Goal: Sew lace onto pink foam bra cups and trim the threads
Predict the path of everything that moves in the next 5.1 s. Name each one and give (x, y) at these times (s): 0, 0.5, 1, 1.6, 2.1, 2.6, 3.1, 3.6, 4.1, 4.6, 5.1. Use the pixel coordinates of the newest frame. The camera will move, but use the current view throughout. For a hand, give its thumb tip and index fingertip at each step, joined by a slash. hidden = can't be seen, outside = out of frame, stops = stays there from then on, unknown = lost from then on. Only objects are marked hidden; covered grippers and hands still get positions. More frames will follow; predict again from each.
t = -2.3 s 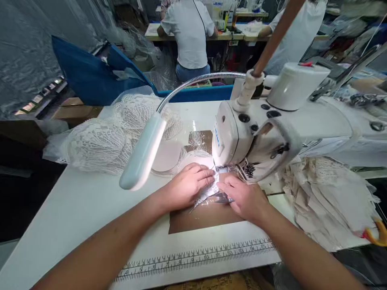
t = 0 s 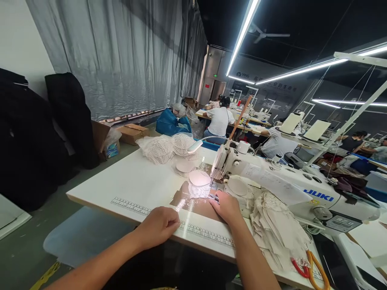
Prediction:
metal thread snips: (212, 197) (212, 197) (212, 197) (212, 197) (212, 197) (212, 197) (212, 197) (212, 197) (220, 199) (223, 204) (219, 204)
left hand: (175, 225)/(168, 230) (185, 238)/(180, 245) (216, 176)/(214, 178) (221, 175)/(216, 183) (216, 174)/(214, 178) (212, 176)/(213, 178) (210, 192)/(214, 195) (205, 190)/(204, 194) (207, 188)/(202, 194) stops
right hand: (212, 200)/(215, 201) (220, 187)/(214, 186) (209, 180)/(213, 187) (216, 180)/(219, 185) (217, 178)/(218, 182) unknown

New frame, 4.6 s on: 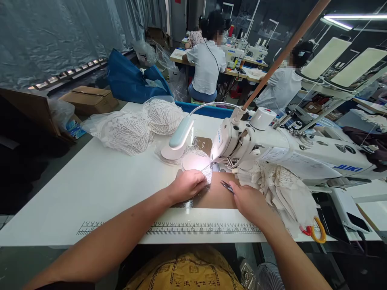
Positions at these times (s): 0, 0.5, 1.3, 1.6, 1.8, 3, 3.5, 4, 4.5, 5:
metal thread snips: (229, 188) (225, 193) (219, 203) (220, 197) (226, 188) hidden hidden hidden hidden hidden
left hand: (208, 182)/(202, 188) (207, 182)/(202, 189) (212, 185)/(209, 190) (211, 185)/(208, 191) (209, 176)/(208, 181) (209, 166)/(206, 172) (206, 168)/(204, 173) (204, 166)/(205, 172) (204, 170)/(206, 172) (207, 169)/(205, 172)
right hand: (241, 196)/(231, 184) (279, 258)/(269, 240) (216, 193)/(210, 189) (217, 189)/(213, 183) (224, 186)/(219, 179) (214, 170)/(213, 175) (214, 171)/(213, 172) stops

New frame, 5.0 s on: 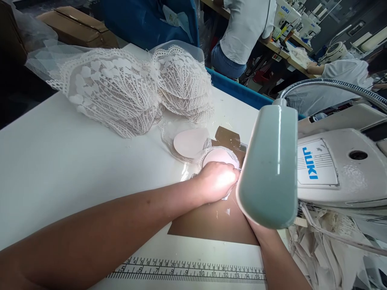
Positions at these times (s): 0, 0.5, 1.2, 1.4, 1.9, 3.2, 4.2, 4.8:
pink foam bra cup with white lace: (219, 160) (219, 160) (219, 160) (219, 160) (216, 158) (209, 202) (211, 194) (213, 185)
left hand: (232, 181)/(227, 183) (236, 180)/(228, 184) (237, 182)/(232, 183) (236, 181)/(231, 182) (234, 185)/(234, 183) (215, 243)/(216, 223) (235, 200)/(240, 194) (232, 191)/(239, 186)
right hand: (240, 185)/(235, 180) (240, 184)/(236, 179) (247, 188)/(240, 188) (258, 195)/(254, 197) (269, 198)/(258, 198) (271, 276)/(266, 279) (245, 207)/(234, 203) (246, 204)/(234, 194)

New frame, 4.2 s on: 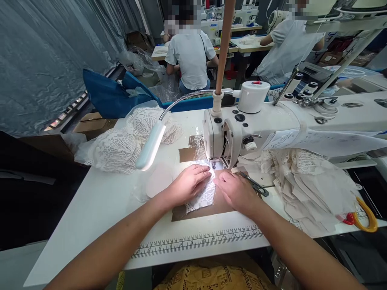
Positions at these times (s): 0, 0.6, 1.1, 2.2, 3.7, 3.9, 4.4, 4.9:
pink foam bra cup with white lace: (201, 187) (199, 179) (198, 176) (197, 168) (201, 212) (203, 219) (200, 208) (192, 206)
pink foam bra cup with white lace: (158, 180) (158, 180) (158, 180) (158, 180) (158, 180) (158, 180) (158, 180) (164, 191)
left hand: (208, 182)/(213, 176) (206, 177)/(213, 171) (204, 178)/(212, 173) (208, 181)/(212, 170) (200, 199)/(202, 200) (198, 211)/(197, 219) (186, 202)/(189, 190) (154, 194)/(158, 190)
right hand: (225, 185)/(218, 186) (225, 182)/(215, 178) (226, 181)/(216, 177) (227, 181)/(217, 175) (212, 204)/(209, 194) (216, 205)/(215, 209) (220, 197)/(220, 200) (202, 193)/(198, 191)

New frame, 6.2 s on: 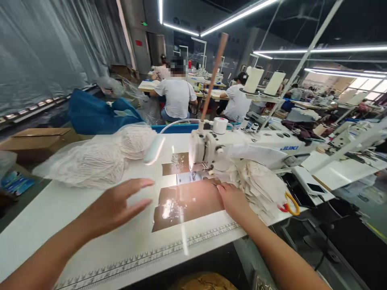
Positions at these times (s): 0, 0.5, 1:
left hand: (145, 200)/(152, 184) (235, 178)/(234, 168) (220, 180)/(222, 170)
right hand: (224, 193)/(217, 190) (231, 211)/(222, 203) (233, 214)/(224, 205)

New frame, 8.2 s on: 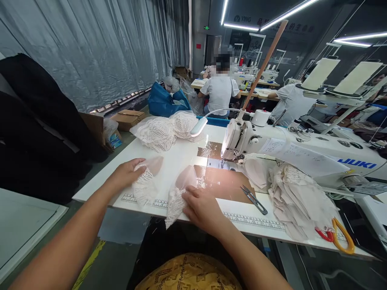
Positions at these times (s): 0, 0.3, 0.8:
white lace and mesh panel: (145, 180) (148, 181) (159, 175)
left hand: (149, 166)/(146, 160) (159, 166)/(159, 158) (186, 172)/(183, 180)

